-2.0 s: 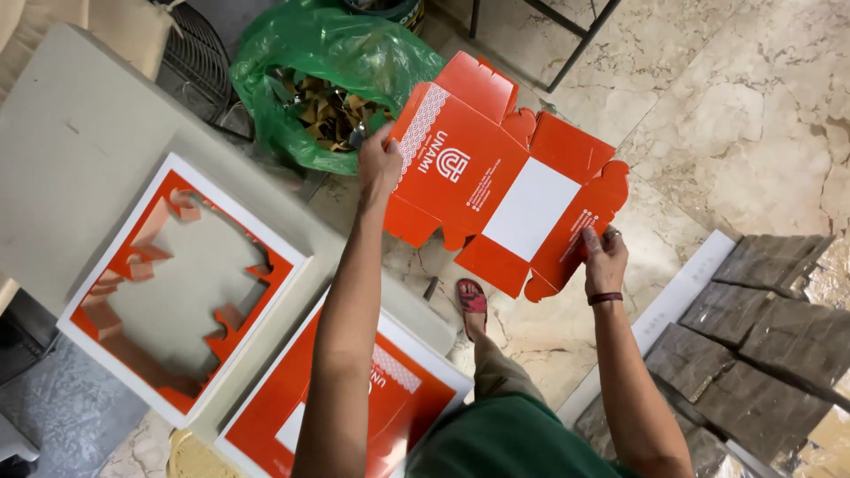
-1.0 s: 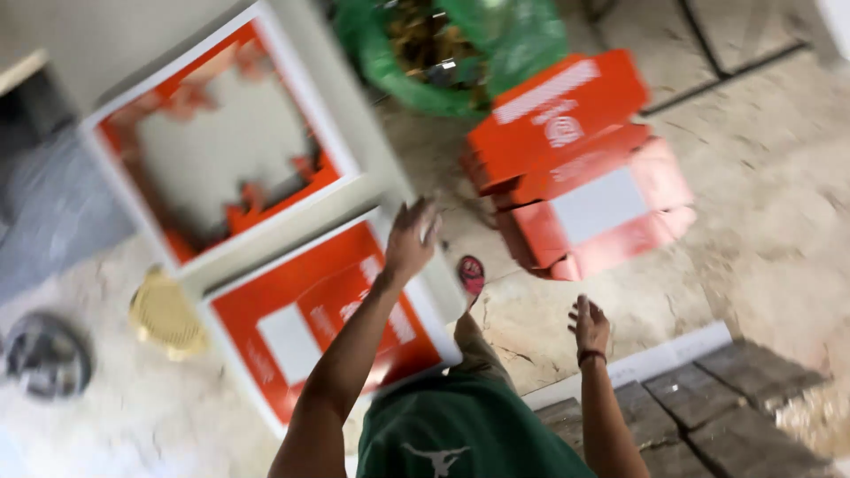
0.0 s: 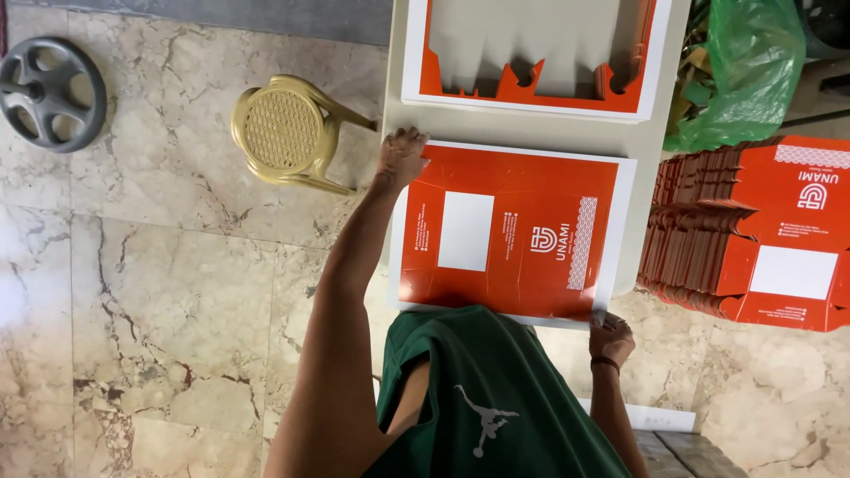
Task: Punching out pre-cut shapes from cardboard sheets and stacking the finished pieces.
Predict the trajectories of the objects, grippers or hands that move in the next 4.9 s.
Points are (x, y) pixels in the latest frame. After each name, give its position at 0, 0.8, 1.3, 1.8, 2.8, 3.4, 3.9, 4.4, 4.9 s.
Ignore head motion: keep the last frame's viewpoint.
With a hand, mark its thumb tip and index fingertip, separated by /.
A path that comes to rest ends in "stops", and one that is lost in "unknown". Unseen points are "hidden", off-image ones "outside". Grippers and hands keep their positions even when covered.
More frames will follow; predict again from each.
left hand: (433, 159)/(426, 137) (421, 158)/(421, 151) (383, 210)/(389, 196) (397, 317)/(380, 284) (583, 298)/(565, 240) (547, 281)/(567, 238) (537, 258)/(580, 225) (519, 285)/(533, 250) (509, 301)/(523, 272)
right hand: (591, 317)/(603, 314) (590, 316)/(602, 314) (582, 317)/(597, 315) (591, 316)/(604, 312) (579, 313)/(580, 320) (612, 270)/(603, 269) (600, 184)/(589, 187) (607, 318)/(606, 317) (534, 319)/(509, 328)

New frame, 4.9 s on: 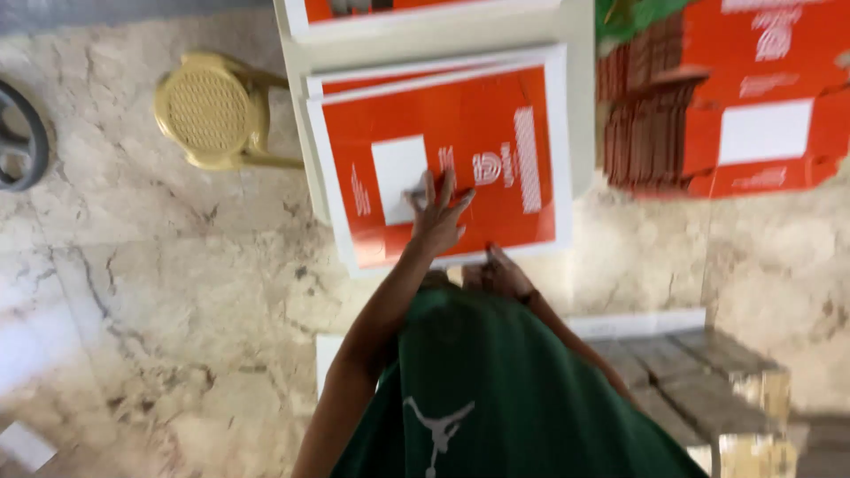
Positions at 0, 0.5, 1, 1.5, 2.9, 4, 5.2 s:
orange die-cut sheet with white border: (441, 166) (448, 169) (465, 168) (475, 168) (475, 167) (467, 175) (419, 168)
left hand: (462, 227)/(470, 193) (459, 226)/(493, 190) (457, 235)/(482, 193) (441, 229)/(470, 192) (399, 224)/(432, 186) (379, 186)/(375, 183) (506, 251)/(514, 195)
right hand: (495, 239)/(477, 256) (484, 236)/(479, 238) (488, 239)/(490, 240) (489, 243)/(485, 250) (397, 267)/(411, 260) (485, 283)/(497, 279) (508, 214)/(527, 228)

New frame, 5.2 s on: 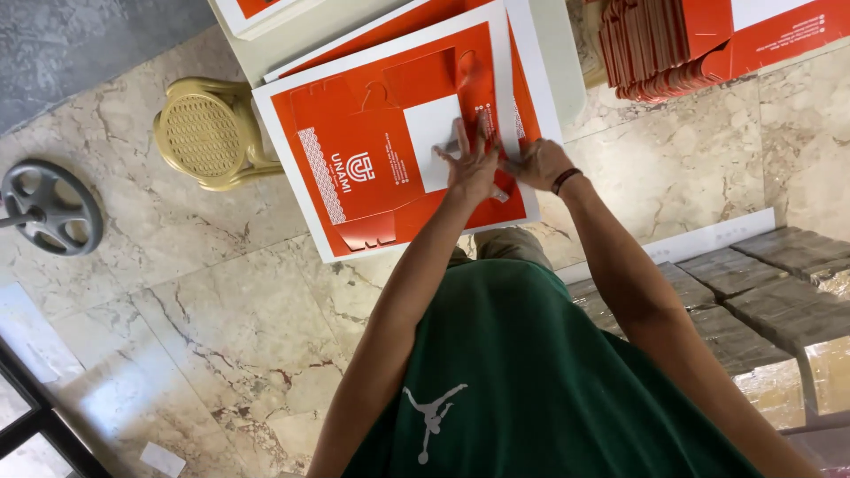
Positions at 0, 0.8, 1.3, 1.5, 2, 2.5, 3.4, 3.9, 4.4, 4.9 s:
orange die-cut sheet with white border: (396, 138) (398, 138) (398, 146) (395, 150) (415, 141) (417, 139) (414, 140) (412, 138) (419, 149) (421, 154)
left hand: (503, 202)/(499, 142) (477, 207)/(481, 142) (448, 202)/(449, 158) (410, 210)/(408, 160) (438, 207)/(432, 149) (438, 199)/(430, 135) (381, 177)/(364, 145) (345, 221)/(336, 222) (345, 215)/(322, 213) (324, 222)/(293, 211)
right hand: (498, 163)/(524, 173) (511, 198)/(507, 208) (508, 200)/(499, 225) (437, 205)/(440, 233) (442, 200)/(449, 220) (435, 197)/(452, 220) (444, 215)/(443, 236) (513, 108)/(538, 103) (511, 108)/(537, 93) (520, 103)/(539, 78)

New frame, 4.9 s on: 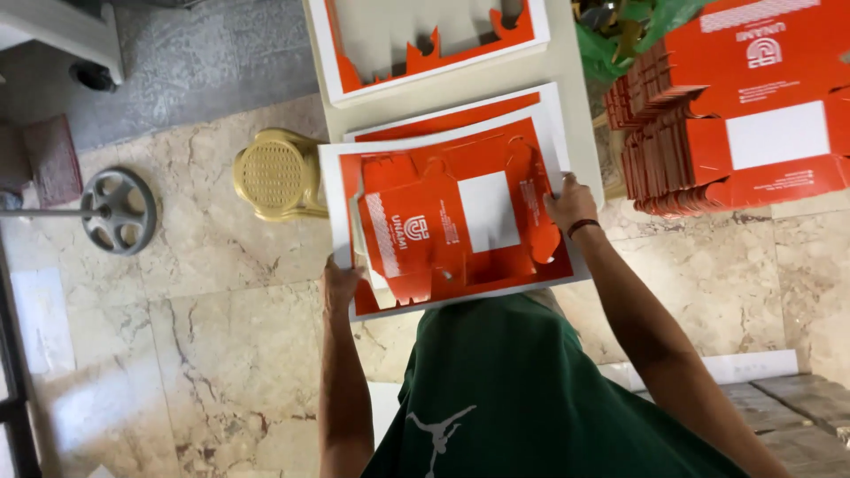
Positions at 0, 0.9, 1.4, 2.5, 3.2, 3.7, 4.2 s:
orange die-cut sheet with white border: (454, 219) (450, 206) (424, 27) outside outside stops
left hand: (359, 259)/(336, 245) (365, 246)/(346, 233) (327, 91)/(301, 82) (380, 94)/(372, 63) (367, 183)/(333, 166) (365, 229)/(350, 220) (357, 245)/(353, 224)
right hand: (545, 193)/(564, 177) (541, 182)/(559, 164) (532, 11)/outside (463, 43)/(467, 6) (530, 155)/(551, 131) (520, 193)/(538, 183) (530, 220)/(537, 207)

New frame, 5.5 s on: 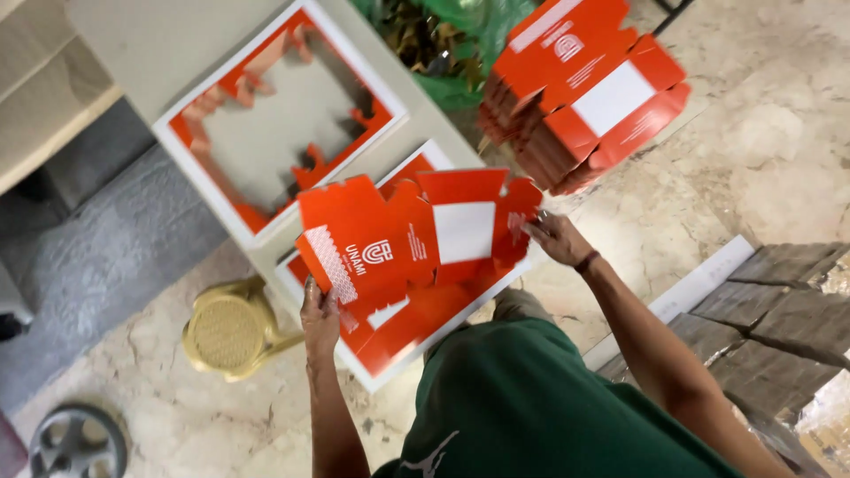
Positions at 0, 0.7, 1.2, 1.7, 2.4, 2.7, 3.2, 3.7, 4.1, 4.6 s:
orange cardboard box blank: (422, 246) (594, 56) (592, 75) stops
orange die-cut sheet with white border: (418, 285) (418, 285) (396, 272) (401, 267) (419, 264) (420, 260) (414, 261) (411, 262) (410, 260) (415, 278)
left hand: (332, 296)/(317, 277) (535, 6)/outside (374, 301)/(349, 314) (335, 291)/(312, 289) (318, 264)/(302, 256) (317, 263)/(301, 256) (310, 264)/(302, 259) (287, 294)/(294, 289) (328, 355)/(320, 340) (376, 391)/(358, 385)
right hand: (521, 227)/(532, 235) (657, 118)/(656, 128) (650, 111)/(652, 132) (525, 233)/(531, 226) (518, 258)/(530, 251) (517, 257)/(529, 250) (515, 258)/(527, 250) (514, 256)/(527, 249) (516, 253)/(526, 246) (523, 275)/(539, 271)

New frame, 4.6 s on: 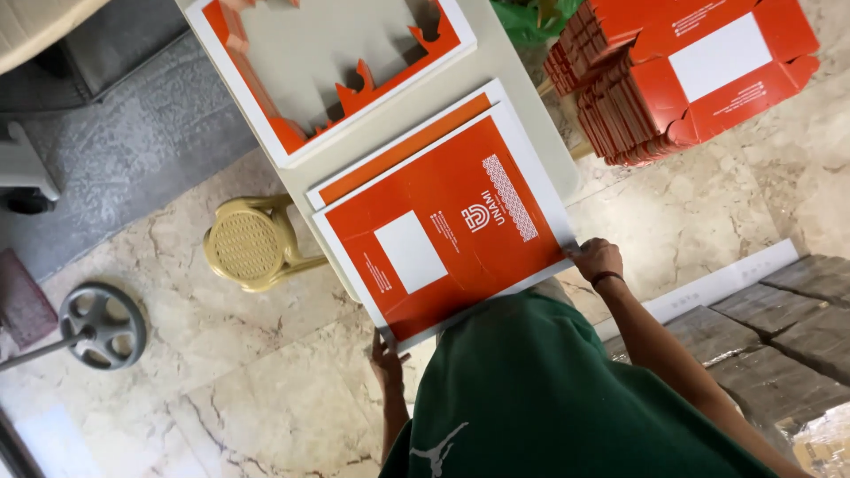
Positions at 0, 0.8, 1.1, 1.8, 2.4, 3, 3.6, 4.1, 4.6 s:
orange die-cut sheet with white border: (445, 231) (434, 214) (429, 210) (422, 207) (418, 216) (431, 224) (446, 223) stops
left hand: (392, 338)/(374, 328) (524, 219)/(471, 182) (510, 225)/(473, 179) (464, 214)/(480, 166) (473, 216)/(476, 171) (403, 201)/(392, 169) (472, 257)/(497, 213) (451, 285)/(470, 232) (440, 283)/(455, 237)
right hand: (564, 252)/(581, 250) (538, 227)/(548, 236) (530, 248)/(551, 266) (476, 119)/(480, 122) (538, 192)/(545, 202) (490, 270)/(488, 273) (493, 263)/(501, 258) (494, 266)/(499, 263) (494, 268)/(493, 280)

